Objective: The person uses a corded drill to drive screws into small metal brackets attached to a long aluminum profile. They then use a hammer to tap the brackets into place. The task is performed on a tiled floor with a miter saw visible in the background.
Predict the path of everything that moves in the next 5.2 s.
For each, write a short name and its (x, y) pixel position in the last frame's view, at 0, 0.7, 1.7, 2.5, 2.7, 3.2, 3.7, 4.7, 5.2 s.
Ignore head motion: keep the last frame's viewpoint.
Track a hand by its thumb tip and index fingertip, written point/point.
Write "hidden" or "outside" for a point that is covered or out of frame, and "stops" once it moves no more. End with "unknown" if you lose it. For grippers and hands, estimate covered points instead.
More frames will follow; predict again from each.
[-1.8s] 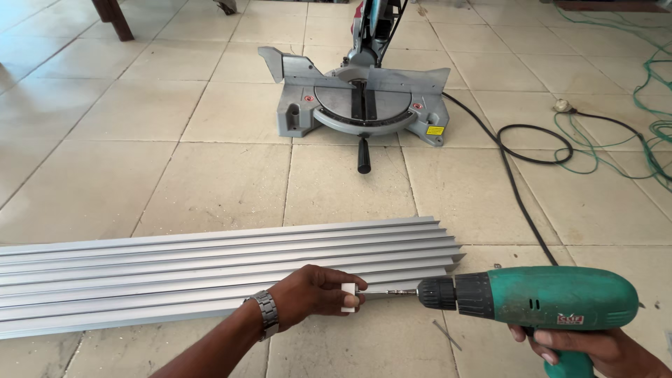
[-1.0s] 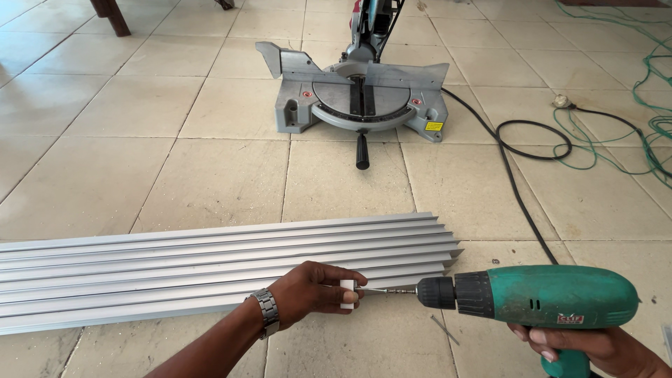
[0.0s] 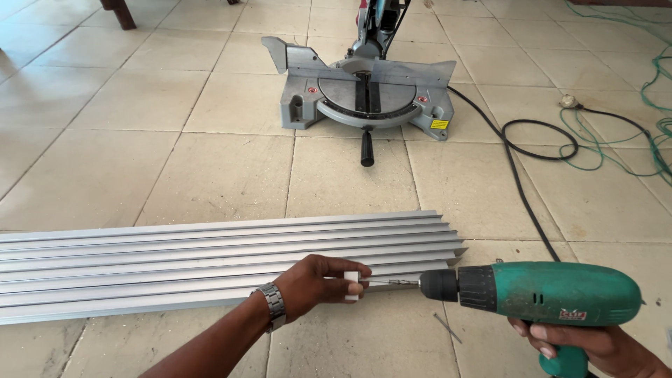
green corded drill: (548, 293) (546, 296) (544, 297) (530, 299) (533, 299) (529, 300) (527, 307) stops
small aluminum bracket: (352, 285) (351, 290) (352, 295) (353, 292) (346, 283) (355, 290) (341, 275) stops
long metal screw: (375, 280) (374, 285) (373, 290) (372, 283) (361, 269) (364, 271) (363, 277) (357, 277) (356, 277)
left hand: (356, 289)/(365, 278) (356, 293)/(366, 282) (359, 297)/(369, 285) (359, 289)/(365, 283) (344, 266)/(355, 274) (357, 286)/(359, 279) (345, 284)/(345, 270) (354, 280)/(344, 278) (353, 279)/(347, 280)
right hand: (532, 335)/(521, 316) (530, 334)/(519, 316) (531, 338)/(520, 321) (527, 340)/(511, 317) (527, 339)/(515, 314) (525, 338)/(516, 316) (513, 344)/(500, 278) (504, 341)/(491, 274) (506, 345)/(494, 280)

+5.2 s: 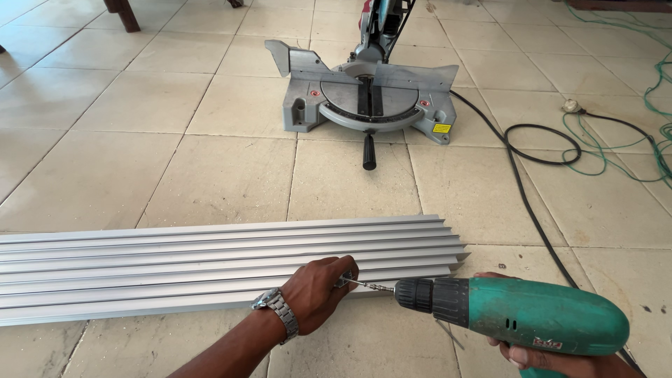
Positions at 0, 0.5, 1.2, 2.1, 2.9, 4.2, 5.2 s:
green corded drill: (528, 313) (528, 313) (526, 312) (515, 318) (519, 319) hidden (507, 321)
left hand: (354, 283)/(348, 284) (359, 287)/(345, 288) (358, 288)/(344, 289) (353, 291)/(342, 291) (355, 296)/(345, 297) stops
right hand: (509, 351)/(496, 285) (510, 347)/(503, 301) (509, 346)/(500, 301) (494, 355)/(484, 289) (493, 355)/(485, 288) unknown

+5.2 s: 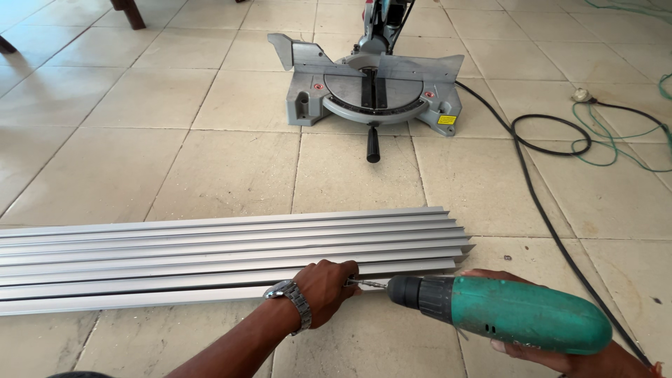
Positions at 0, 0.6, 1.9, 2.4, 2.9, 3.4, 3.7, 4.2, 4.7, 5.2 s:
green corded drill: (512, 313) (508, 312) (497, 314) (499, 314) (500, 300) (496, 301) (496, 300) (499, 301) (504, 301) (510, 302)
right hand: (488, 342)/(474, 279) (485, 344)/(467, 279) (475, 342)/(457, 278) (478, 342)/(457, 279) (481, 334)/(460, 269) (475, 331)/(457, 264) (475, 329)/(461, 266) (480, 332)/(462, 265) (489, 331)/(472, 266) (489, 334)/(477, 267)

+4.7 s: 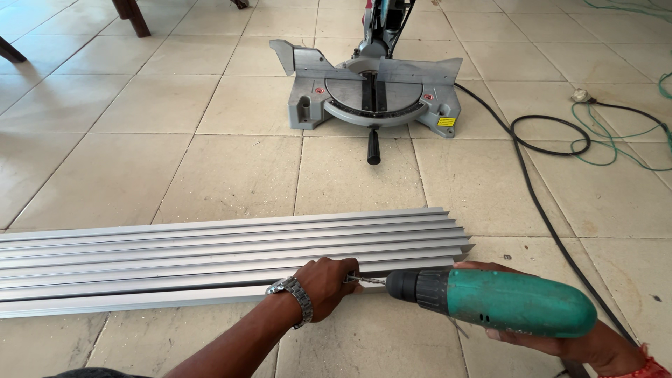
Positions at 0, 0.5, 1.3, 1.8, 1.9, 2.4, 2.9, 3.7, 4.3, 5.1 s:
green corded drill: (504, 299) (510, 301) (533, 312) (536, 316) (551, 309) (548, 306) (541, 303) (541, 302) (539, 298) (536, 297)
small aluminum bracket: (351, 277) (351, 278) (343, 254) (351, 274) (353, 273) (362, 285) stops
long metal screw: (361, 278) (361, 279) (335, 236) (355, 258) (361, 265) (372, 285) stops
left hand: (360, 287)/(349, 289) (360, 288)/(349, 287) (349, 239)/(362, 265) (374, 272)/(367, 284) (369, 283)/(353, 292) (372, 299)/(354, 296) (371, 296)/(352, 295) (371, 294)/(355, 293) stops
right hand: (489, 329)/(472, 265) (489, 332)/(477, 267) (520, 347)/(497, 284) (512, 338)/(491, 290) (522, 327)/(505, 278) (527, 318)/(513, 275) (525, 322)/(513, 277) (523, 333)/(512, 284) (526, 339)/(518, 293) (522, 339)/(508, 281)

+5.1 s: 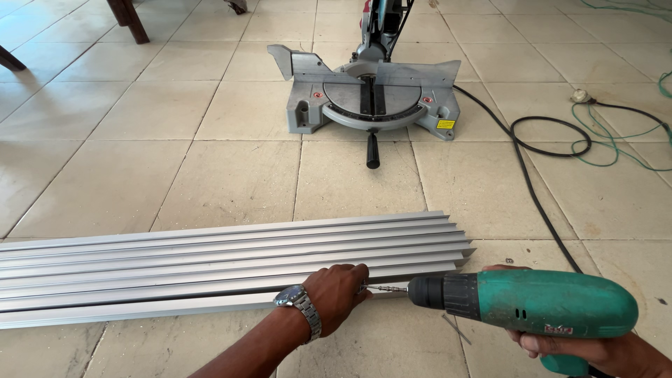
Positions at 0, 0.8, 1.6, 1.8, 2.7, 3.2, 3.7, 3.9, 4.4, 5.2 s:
green corded drill: (539, 302) (528, 296) (453, 372) (479, 362) (474, 372) stops
small aluminum bracket: (362, 287) (361, 281) (348, 252) (355, 254) (387, 287) (391, 290) (395, 299) (394, 299) (392, 299) (386, 297)
long metal screw: (374, 286) (373, 279) (352, 245) (361, 241) (384, 269) (388, 284) (380, 293) (377, 292) (374, 290) (400, 290)
long metal screw: (457, 330) (457, 330) (457, 330) (457, 330) (451, 321) (443, 290) (419, 294) (416, 296) stops
left hand: (371, 296)/(353, 297) (370, 294)/(354, 291) (356, 257)/(353, 252) (365, 254)/(367, 256) (381, 281)/(388, 279) (391, 303)/(396, 285) (396, 313)/(399, 294) (396, 312)/(399, 296) (395, 311)/(398, 296) (393, 306)/(393, 298)
right hand: (526, 344)/(511, 285) (516, 331)/(496, 273) outside (433, 374)/outside (446, 323)/(455, 327) (456, 280)/(447, 279) (437, 296)/(428, 288) (434, 297)/(425, 288) (434, 298)/(426, 286) (428, 300)/(422, 287)

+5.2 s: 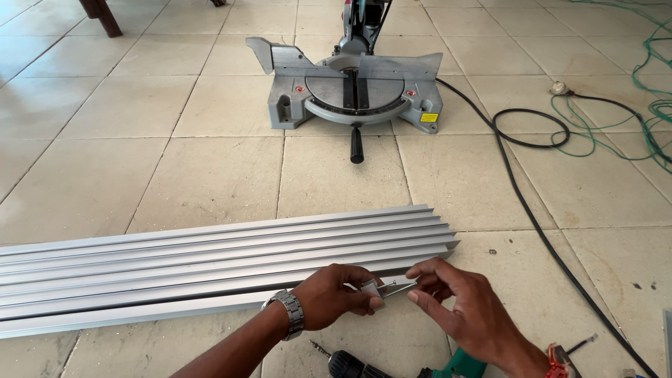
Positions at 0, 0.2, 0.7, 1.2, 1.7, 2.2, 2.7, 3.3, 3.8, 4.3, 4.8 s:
green corded drill: (457, 367) (457, 367) (457, 367) (457, 367) (457, 367) (457, 367) (445, 363) (480, 306) (509, 291) (520, 286) (517, 286)
small aluminum bracket: (373, 292) (372, 292) (376, 301) (375, 299) (369, 297) (370, 283) (336, 259) (328, 262) (335, 265) (340, 268) (341, 269)
long metal screw: (386, 285) (387, 284) (390, 292) (391, 290) (385, 289) (389, 282) (342, 251) (335, 253) hidden hidden hidden
long metal screw: (399, 289) (398, 290) (399, 299) (398, 300) (394, 299) (399, 285) (357, 241) (344, 249) (352, 261) (357, 264) (359, 264)
left hand: (380, 301)/(380, 293) (378, 300)/(380, 292) (380, 301)/(388, 293) (378, 297)/(385, 296) (372, 292)/(375, 301) (373, 288)/(371, 274) (351, 273)/(348, 260) (341, 266)/(332, 267) (334, 269)/(330, 265) (336, 270)/(345, 268) (331, 270)/(345, 268)
right hand: (414, 294)/(408, 281) (415, 292)/(409, 280) (416, 287)/(417, 291) (415, 289)/(422, 299) (412, 300)/(410, 296) (423, 305)/(421, 307) outside/(385, 362) (478, 313)/(473, 271) (500, 308)/(505, 268) (501, 320)/(502, 291) (504, 321)/(500, 290)

